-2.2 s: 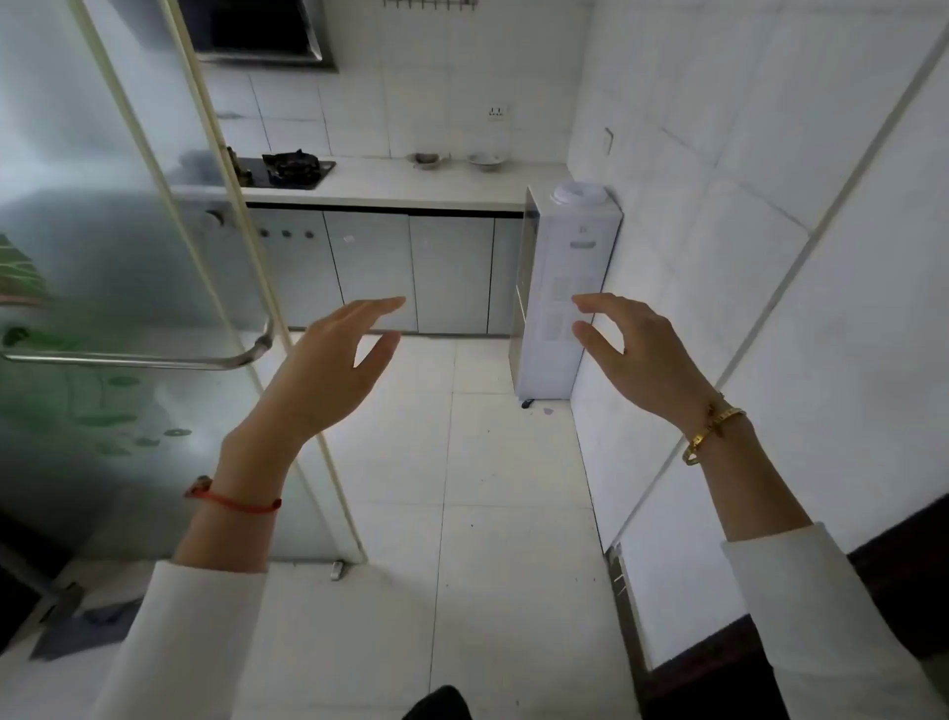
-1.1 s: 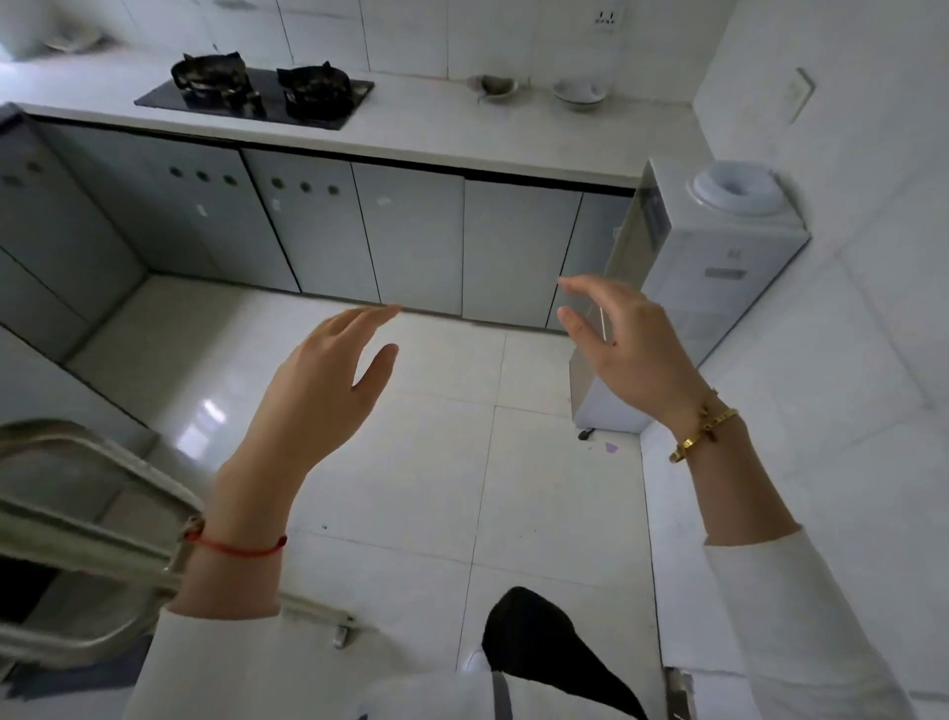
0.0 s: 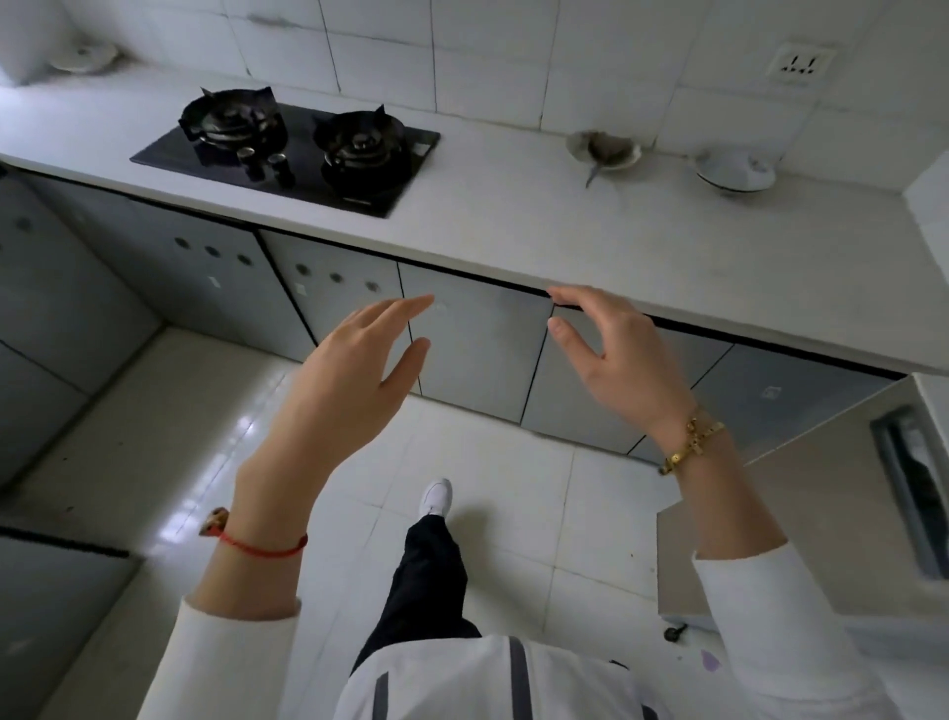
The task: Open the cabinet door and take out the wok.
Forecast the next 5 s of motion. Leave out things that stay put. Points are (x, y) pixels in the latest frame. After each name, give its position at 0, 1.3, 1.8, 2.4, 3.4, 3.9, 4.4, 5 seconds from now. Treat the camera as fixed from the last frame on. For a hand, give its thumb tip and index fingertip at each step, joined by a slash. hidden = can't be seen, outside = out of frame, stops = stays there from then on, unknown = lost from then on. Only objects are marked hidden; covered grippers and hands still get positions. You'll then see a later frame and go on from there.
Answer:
gray cabinet door with black frame: (601, 392) (601, 392) (601, 392) (601, 392) (599, 377) (598, 378) (594, 392) (593, 424)
left hand: (424, 340)/(427, 292) (475, 169)/(491, 152) (503, 252)/(516, 238) (504, 340)/(515, 325) (528, 345)/(537, 324) (533, 346)/(541, 322) (540, 372)/(538, 364) (557, 421)/(574, 400)
right hand: (554, 322)/(550, 291) (551, 192)/(560, 184) (577, 267)/(584, 262) (548, 341)/(556, 334) (551, 311)/(557, 307) (560, 302)/(554, 309) (552, 324)/(551, 346) (571, 382)/(581, 394)

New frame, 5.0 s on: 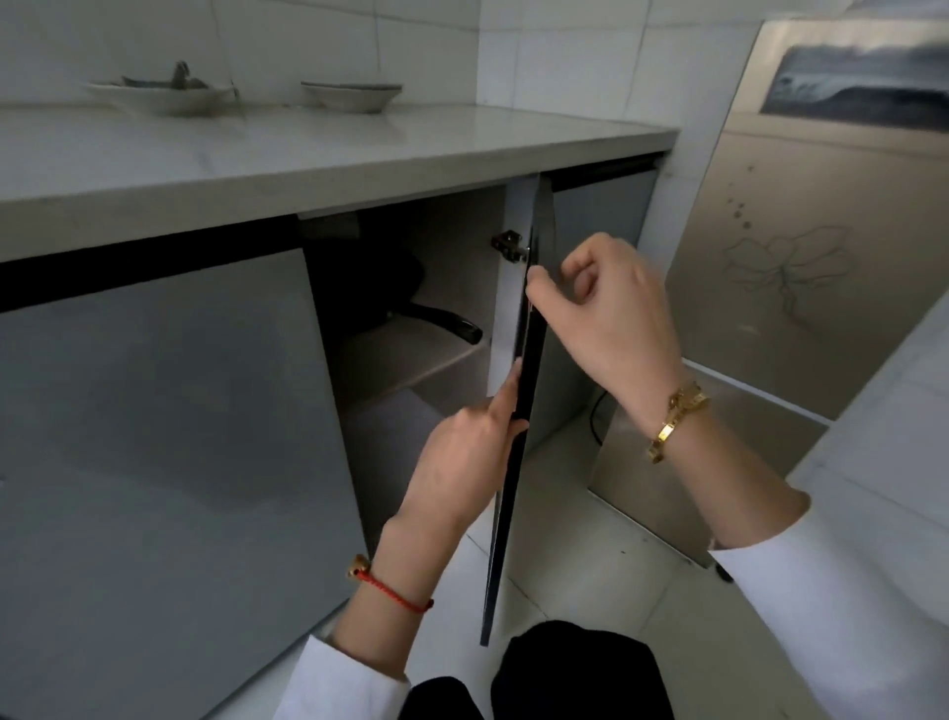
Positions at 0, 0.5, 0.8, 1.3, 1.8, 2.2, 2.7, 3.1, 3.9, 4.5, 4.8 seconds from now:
gray cabinet door with black frame: (517, 408) (577, 401) (598, 385) (612, 376) (610, 370) (608, 372) (622, 348) stops
black wok: (360, 285) (360, 285) (360, 285) (360, 285) (360, 285) (360, 285) (360, 285) (360, 285) (360, 285) (334, 286) (340, 285)
left hand: (522, 417)/(518, 349) (649, 424)/(645, 345) (728, 426)/(727, 347) (752, 394)/(775, 326) (757, 393)/(762, 330) (751, 397)/(760, 333) (729, 385)/(744, 326) (672, 362)/(676, 305) (422, 342)/(399, 317) (410, 305)/(411, 312) (419, 304)/(428, 313)
right hand: (532, 267)/(559, 283) (707, 284)/(698, 262) (805, 275)/(786, 257) (832, 267)/(836, 230) (835, 260)/(842, 217) (835, 261)/(841, 217) (834, 269)/(846, 219) (757, 271)/(760, 229) (469, 306)/(466, 284) (425, 314)/(431, 316) (416, 318)/(428, 330)

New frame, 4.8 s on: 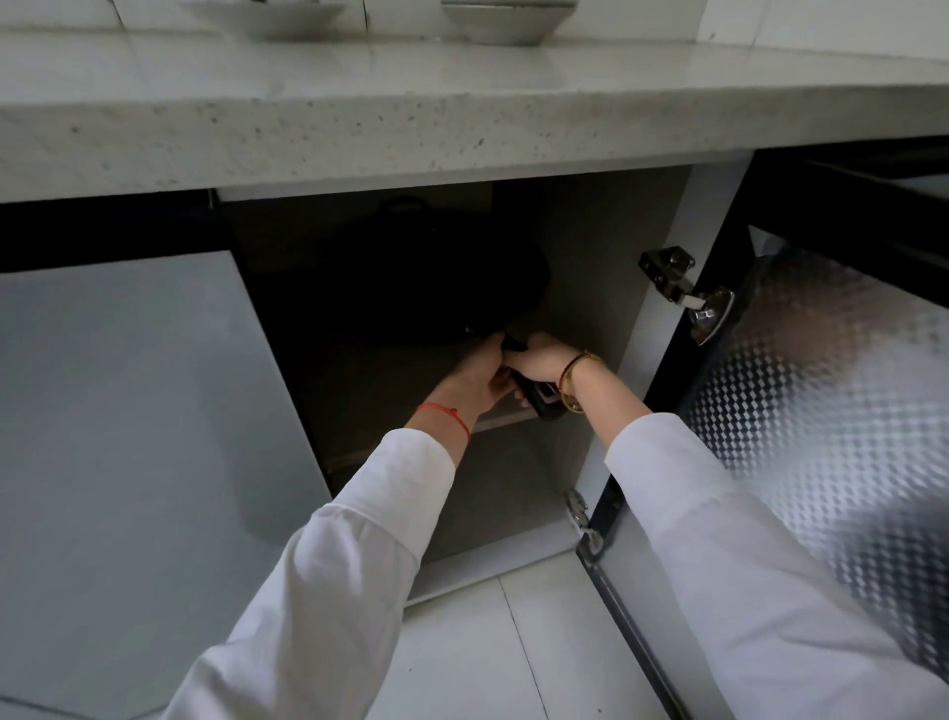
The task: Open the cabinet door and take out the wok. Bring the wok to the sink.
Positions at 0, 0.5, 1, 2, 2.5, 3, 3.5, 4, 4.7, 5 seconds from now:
black wok: (437, 278) (443, 290) (452, 304) (509, 393) (602, 552) hidden hidden hidden hidden hidden
left hand: (505, 335)/(517, 348) (498, 359)/(515, 373) (494, 408)/(509, 418) (502, 683)/(546, 683) unknown
right hand: (495, 355)/(506, 375) (482, 394)/(490, 396) (474, 446)/(474, 448) outside unknown

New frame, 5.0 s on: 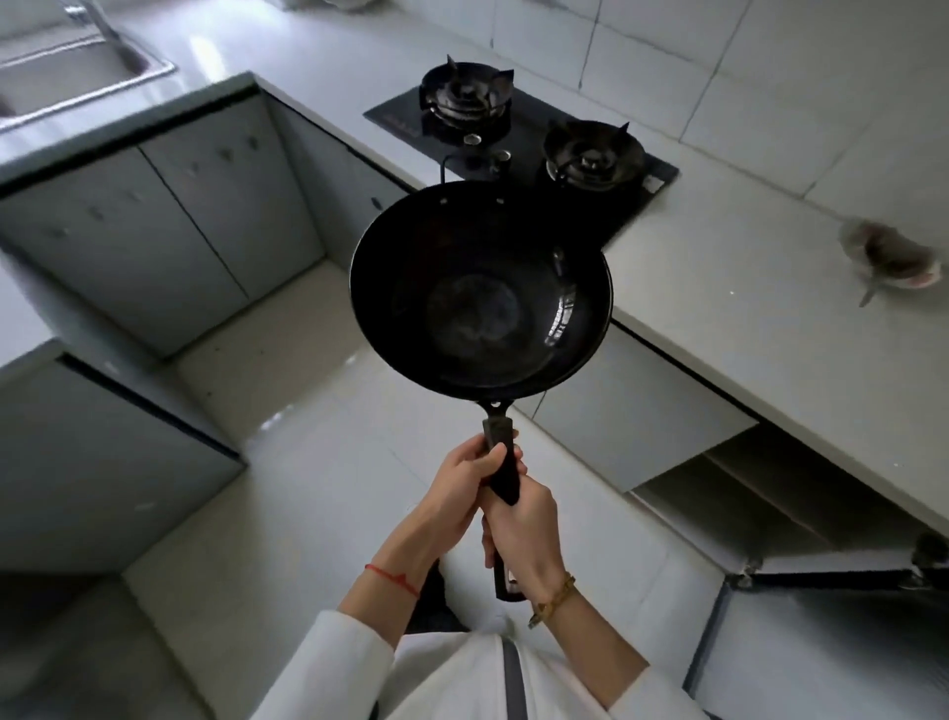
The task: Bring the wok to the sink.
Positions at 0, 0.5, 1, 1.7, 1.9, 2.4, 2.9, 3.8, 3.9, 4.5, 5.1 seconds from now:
black wok: (480, 291) (302, 202) (212, 115) outside outside outside outside (349, 8) (349, 9) (351, 13) (344, 3)
left hand: (505, 450)/(518, 438) (349, 325)/(361, 318) (259, 219)/(274, 216) (246, 72)/(254, 70) (248, 51)/(258, 56) (252, 17)/(266, 24) (270, 11)/(285, 19) (292, 35)/(304, 43) (292, 36)/(303, 45) (292, 43)/(303, 55) (262, 8)/(274, 6)
right hand: (477, 483)/(476, 492) (332, 358)/(336, 375) (243, 243)/(246, 256) (229, 82)/(229, 94) (234, 63)/(233, 74) (233, 25)/(232, 28) (253, 17)/(252, 19) (278, 45)/(278, 52) (278, 46)/(277, 52) (275, 47)/(284, 62) (291, 28)/(312, 36)

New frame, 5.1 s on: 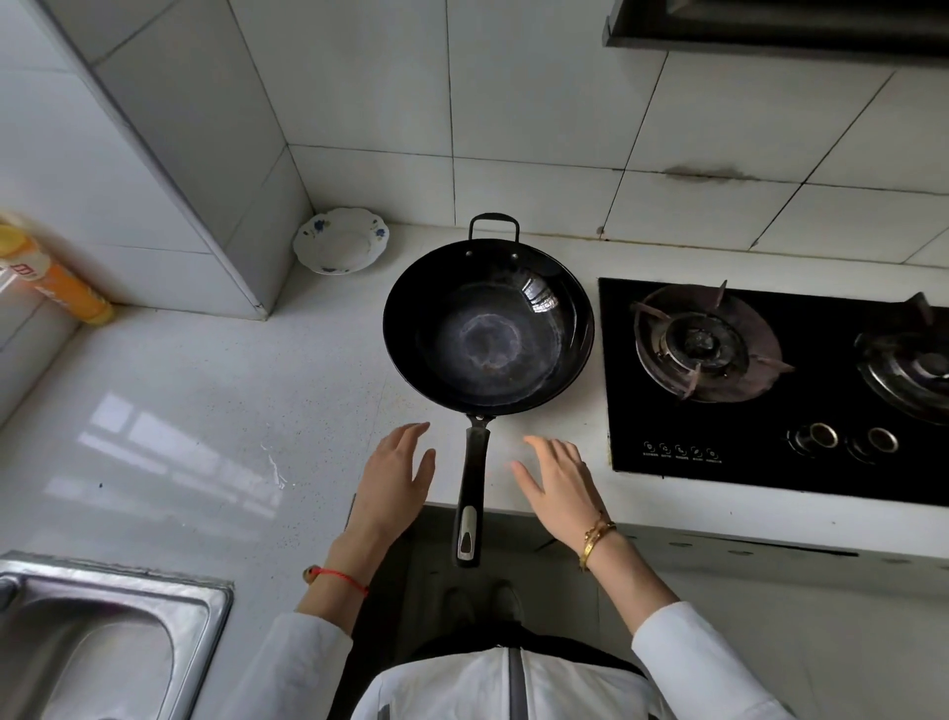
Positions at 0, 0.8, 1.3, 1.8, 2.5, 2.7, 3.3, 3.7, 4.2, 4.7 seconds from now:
black wok: (488, 327) (488, 327) (488, 327) (483, 325) (483, 324) (482, 323) (476, 300) (438, 284) (350, 352) (250, 489)
left hand: (432, 449)/(425, 419) (435, 462)/(424, 433) (446, 435)/(443, 427) (475, 438)/(483, 458) (484, 437)/(492, 458) (484, 436)/(492, 460) (480, 425)/(492, 446) (461, 423)/(477, 440) (445, 484)/(461, 496) (410, 590)/(434, 588)
right hand: (516, 458)/(528, 434) (529, 461)/(534, 434) (490, 448)/(501, 430) (462, 467)/(480, 462) (465, 457)/(466, 466) (467, 455)/(463, 466) (463, 450)/(462, 445) (447, 449)/(449, 439) (431, 519)/(426, 507) (412, 624)/(400, 591)

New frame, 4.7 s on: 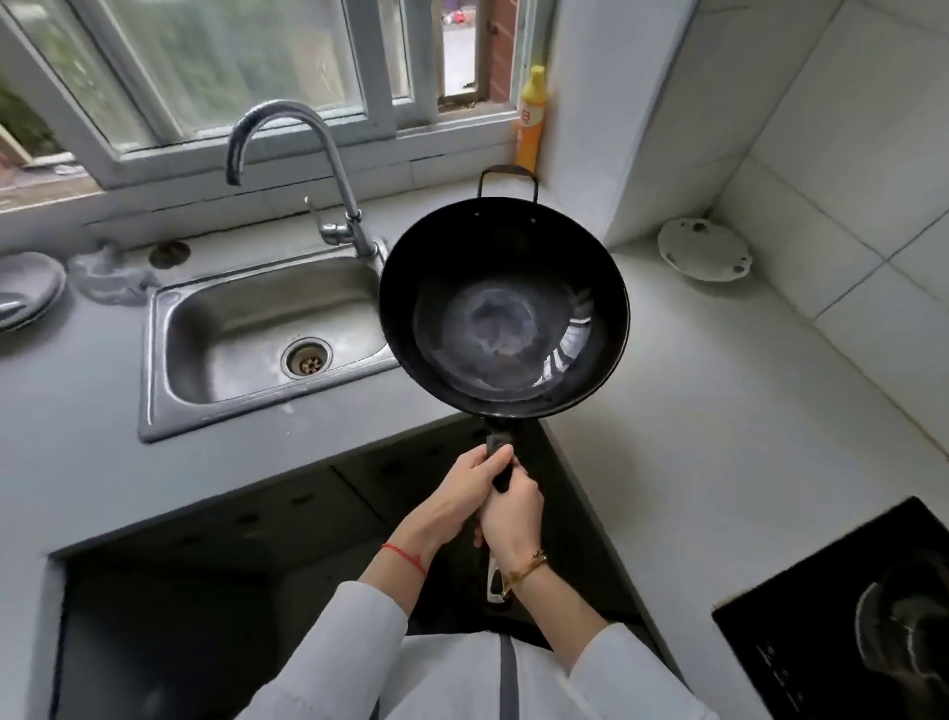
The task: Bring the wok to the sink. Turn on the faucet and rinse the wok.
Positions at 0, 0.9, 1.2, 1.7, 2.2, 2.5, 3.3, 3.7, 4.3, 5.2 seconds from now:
black wok: (504, 307) (286, 307) (250, 296) (251, 297) (255, 303) (258, 303) (261, 302) (263, 302) (263, 300) (255, 301)
chrome faucet lever: (316, 217) (316, 217) (316, 217) (316, 217) (316, 217) (316, 217) (316, 217) (310, 205) (300, 210) (286, 204)
left hand: (511, 448)/(518, 470) (332, 416)/(351, 436) (288, 397)/(306, 413) (279, 389)/(293, 405) (281, 389)/(295, 403) (284, 390)/(296, 404) (290, 398)/(295, 403) (289, 398)/(294, 403) (288, 397)/(295, 402) (292, 399)/(305, 404)
right hand: (483, 472)/(495, 455) (319, 445)/(317, 438) (279, 424)/(281, 418) (270, 411)/(271, 407) (276, 413)/(273, 417) (278, 417)/(277, 426) (312, 210)/(310, 204) (305, 213)/(305, 195) (306, 219)/(300, 207) (279, 418)/(290, 424)

